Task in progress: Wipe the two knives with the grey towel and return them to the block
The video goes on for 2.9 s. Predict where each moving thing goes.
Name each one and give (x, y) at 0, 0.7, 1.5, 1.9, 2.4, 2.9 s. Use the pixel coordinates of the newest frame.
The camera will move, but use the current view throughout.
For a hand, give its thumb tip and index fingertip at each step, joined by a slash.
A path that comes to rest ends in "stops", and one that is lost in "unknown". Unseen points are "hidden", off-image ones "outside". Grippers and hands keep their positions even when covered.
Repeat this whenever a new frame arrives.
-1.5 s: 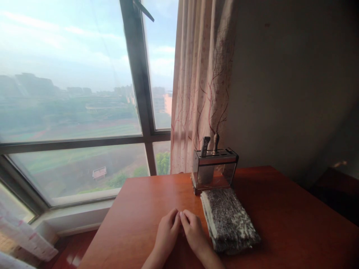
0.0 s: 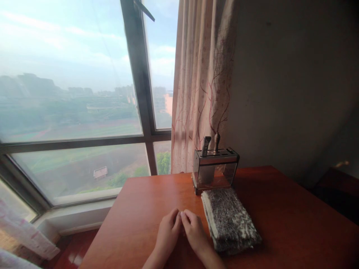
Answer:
grey mottled folded towel: (229, 220) (229, 220) (229, 220) (229, 220) (221, 221) (183, 230)
left hand: (181, 213)/(180, 223) (181, 213)/(181, 223) (182, 214)/(180, 224) (183, 218)/(182, 227) (184, 220)/(186, 219) (170, 219)/(169, 203)
right hand: (182, 212)/(183, 226) (182, 211)/(184, 224) (182, 212)/(183, 226) (206, 203)/(203, 203) (232, 205)/(229, 196) (200, 217)/(197, 201)

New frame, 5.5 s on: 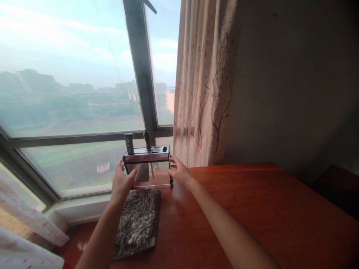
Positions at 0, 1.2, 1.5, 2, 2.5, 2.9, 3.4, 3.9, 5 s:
right hand: (167, 171)/(168, 156) (190, 199)/(190, 209) stops

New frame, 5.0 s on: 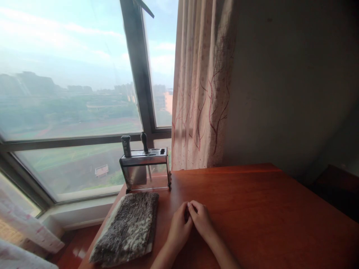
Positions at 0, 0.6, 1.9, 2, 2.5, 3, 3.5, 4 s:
grey mottled folded towel: (127, 228) (127, 228) (127, 228) (127, 228) (124, 223) (133, 223) (175, 217) (184, 213)
left hand: (192, 212)/(195, 210) (192, 213)/(194, 209) (182, 220)/(182, 202) (172, 219)/(173, 202) (147, 219)/(143, 205) (156, 222)/(157, 210) (186, 209)/(185, 196) (202, 223)/(198, 198)
right hand: (188, 203)/(187, 213) (188, 202)/(187, 213) (186, 204)/(185, 215) (186, 205)/(185, 216) (185, 206)/(184, 217) (184, 206)/(184, 217) (195, 194)/(182, 200) (194, 196)/(195, 208)

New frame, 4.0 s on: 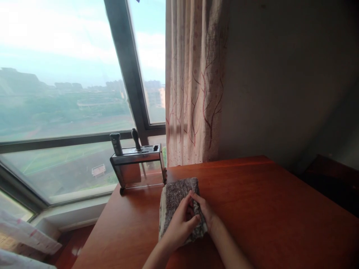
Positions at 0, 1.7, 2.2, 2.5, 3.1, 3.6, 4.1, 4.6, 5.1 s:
grey mottled folded towel: (179, 208) (181, 213) (185, 216) (185, 216) (186, 217) (190, 214) (188, 211) (186, 215) (184, 215)
clear and steel knife block: (139, 169) (148, 169) (169, 169) (185, 168) stops
black-handled cleaver: (126, 164) (136, 164) (158, 163) (173, 163) (172, 162) (172, 162) (172, 162) (173, 161) (170, 135)
left hand: (197, 217)/(193, 193) (124, 159)/(125, 155) unknown
right hand: (189, 191)/(190, 203) (190, 201)/(185, 199) (196, 184)/(202, 170) (198, 179)/(203, 164) (200, 192)/(205, 183) (201, 198)/(195, 193) (201, 198)/(195, 191) (197, 202)/(190, 201) (196, 199)/(189, 201)

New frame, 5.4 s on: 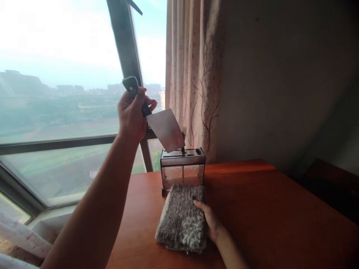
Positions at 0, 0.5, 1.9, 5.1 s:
grey mottled folded towel: (182, 218) (190, 214) (199, 210) hidden
black-handled cleaver: (159, 122) (178, 185) (188, 195) (194, 204)
left hand: (146, 91)/(146, 93) (149, 155)/(150, 157) (161, 196)/(168, 199) (164, 196)/(168, 191)
right hand: (194, 202)/(187, 204) (208, 195)/(194, 194) (218, 192)/(205, 189) unknown

